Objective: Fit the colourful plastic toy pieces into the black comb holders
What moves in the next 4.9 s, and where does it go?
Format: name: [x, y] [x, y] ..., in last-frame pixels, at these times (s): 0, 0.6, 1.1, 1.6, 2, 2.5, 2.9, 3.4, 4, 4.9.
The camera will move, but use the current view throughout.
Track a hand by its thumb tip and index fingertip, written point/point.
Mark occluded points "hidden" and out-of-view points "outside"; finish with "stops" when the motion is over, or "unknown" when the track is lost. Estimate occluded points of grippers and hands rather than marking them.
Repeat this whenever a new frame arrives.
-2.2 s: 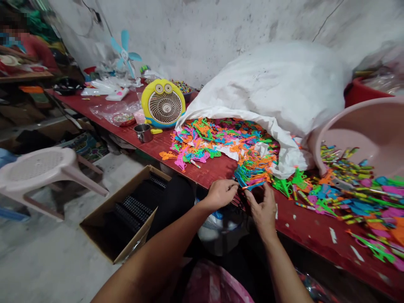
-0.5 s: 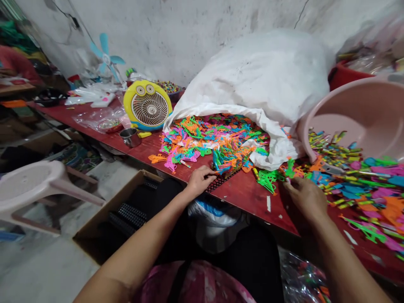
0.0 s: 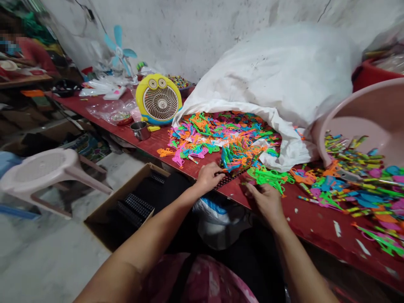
green plastic toy piece: [260, 175] [235, 173] [229, 170] [228, 168] [228, 167] [228, 168] [226, 179] [225, 179] [229, 179] [236, 175]
left hand: [224, 175]/[225, 174] [222, 176]/[224, 176] [222, 178]/[223, 175] [227, 173]/[223, 169] [227, 172]/[223, 169] [229, 176]/[221, 172] [231, 178]/[225, 171] [229, 181]/[224, 181] [233, 185]/[232, 179] [225, 195]/[226, 185]
right hand: [247, 183]/[248, 192] [232, 182]/[237, 191] [230, 178]/[230, 182] [235, 181]/[233, 176] [242, 181]/[241, 178] [234, 184]/[233, 177] [228, 195]/[223, 193] [226, 198]/[222, 202] [231, 190]/[228, 191] [234, 181]/[236, 187]

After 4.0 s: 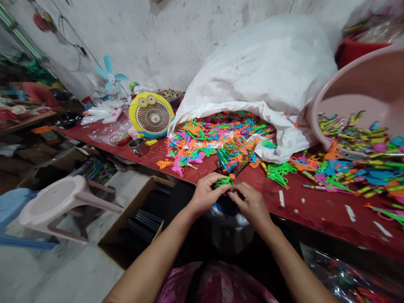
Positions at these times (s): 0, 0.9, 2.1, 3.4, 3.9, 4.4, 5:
black comb holder with toy pieces: [235, 171] [231, 175] [235, 161] [238, 158] stops
green plastic toy piece: [224, 181] [237, 175] [234, 169] hidden hidden hidden hidden
left hand: [230, 185]/[229, 180] [228, 196]/[227, 186] [235, 173]/[233, 171] [236, 163]/[233, 165] [233, 160]/[229, 162] [236, 157]/[231, 157] [234, 156]/[230, 157]
right hand: [231, 191]/[229, 192] [234, 181]/[237, 186] [234, 177]/[236, 181] [231, 172]/[232, 174] [231, 174]/[231, 172] [229, 170]/[231, 171] [227, 168]/[227, 173]

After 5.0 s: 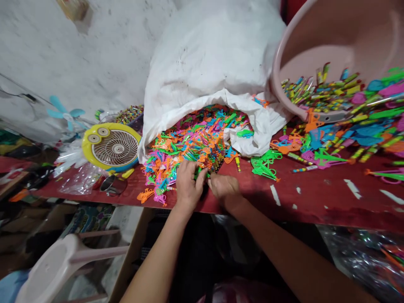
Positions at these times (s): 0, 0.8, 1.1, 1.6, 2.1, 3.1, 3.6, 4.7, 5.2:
black comb holder with toy pieces: [211, 163] [209, 167] [208, 165] [206, 164] [206, 164] [222, 192] [218, 188] [249, 187] [254, 192]
green plastic toy piece: hidden hidden hidden [195, 173] [194, 175] [238, 191] [236, 189] [271, 163] [267, 167]
left hand: [206, 169]/[202, 171] [205, 166]/[202, 163] [205, 169]/[199, 160] [207, 179]/[205, 177] [206, 176]/[204, 183] [247, 221]/[254, 211] [202, 166]/[204, 156] [254, 178]/[248, 152] [257, 171]/[261, 149]
right hand: [209, 179]/[212, 182] [207, 179]/[210, 180] [211, 180]/[214, 180] [224, 159]/[221, 144] [224, 162]/[219, 143] [246, 193]/[241, 180] [225, 198]/[235, 178] [262, 173]/[253, 164] [276, 169]/[264, 161]

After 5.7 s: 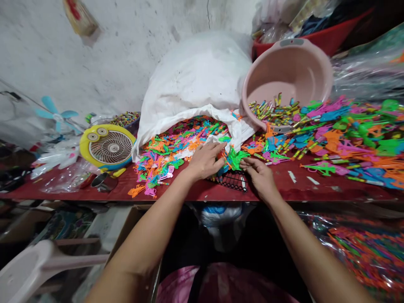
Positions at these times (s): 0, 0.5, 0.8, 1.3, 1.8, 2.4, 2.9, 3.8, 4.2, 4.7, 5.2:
black comb holder with toy pieces: [226, 175] [227, 175] [228, 175] [228, 175] [224, 182] [222, 182] [217, 172] [208, 171] [200, 173] [197, 179] [196, 180]
green plastic toy piece: [235, 158] [231, 159] [231, 160] [232, 161] [228, 167] [240, 142] [249, 165] [245, 157] stops
left hand: [224, 158]/[228, 144] [223, 159]/[228, 143] [224, 159]/[228, 143] [224, 159]/[227, 144] [218, 166]/[225, 151] [217, 167]/[225, 152] [218, 154]/[217, 140] [205, 156]/[208, 141] [196, 155]/[200, 143] [190, 166]/[200, 150] [190, 188]/[182, 183]
right hand: [244, 167]/[243, 159] [231, 167]/[227, 165] [229, 168]/[228, 166] [229, 165]/[228, 166] [226, 170]/[227, 173] [242, 149]/[246, 152] [252, 170]/[255, 172] [245, 170]/[250, 176] [245, 170]/[251, 178] [244, 166]/[249, 172] [234, 172]/[231, 165]

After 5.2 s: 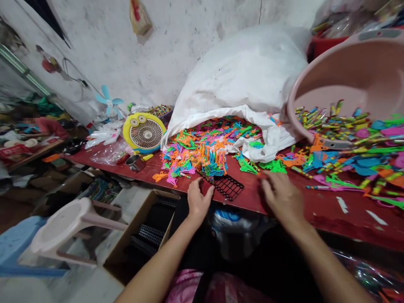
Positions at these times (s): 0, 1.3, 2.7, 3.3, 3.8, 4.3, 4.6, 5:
black comb holder with toy pieces: [218, 181] [222, 177] [224, 182] [224, 180] [224, 179] [219, 176] [218, 175] [221, 171]
left hand: [211, 187]/[204, 180] [215, 177]/[215, 179] [219, 181]/[217, 172] [218, 175]/[216, 176] [217, 182]/[217, 178] [205, 178]/[207, 174] [201, 177]/[203, 171] [220, 171]/[217, 164]
right hand: [264, 181]/[261, 173] [225, 178]/[234, 173] [230, 181]/[234, 181] [229, 178]/[233, 178] [230, 178]/[234, 178] [260, 184]/[262, 180] [268, 178]/[270, 175] [266, 182]/[266, 182]

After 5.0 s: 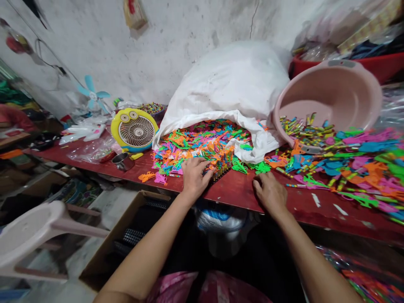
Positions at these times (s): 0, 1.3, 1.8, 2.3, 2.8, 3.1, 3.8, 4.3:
black comb holder with toy pieces: [216, 169] [211, 172] [207, 173] [208, 170] [208, 167] [205, 166] [209, 168] [213, 172]
blue plastic toy piece: hidden hidden hidden hidden hidden hidden [261, 178] [227, 173]
left hand: [215, 169]/[212, 163] [214, 168]/[211, 163] [208, 163]/[209, 161] [207, 162]/[208, 160] [207, 160]/[208, 158] [199, 160]/[201, 153] [199, 183]/[201, 178] [205, 188]/[205, 185]
right hand: [255, 180]/[255, 180] [257, 173]/[259, 173] [256, 171]/[261, 171] [243, 173]/[245, 173] [276, 173]/[279, 172] [276, 172]/[279, 174] [259, 180]/[265, 177] [219, 180]/[222, 179]

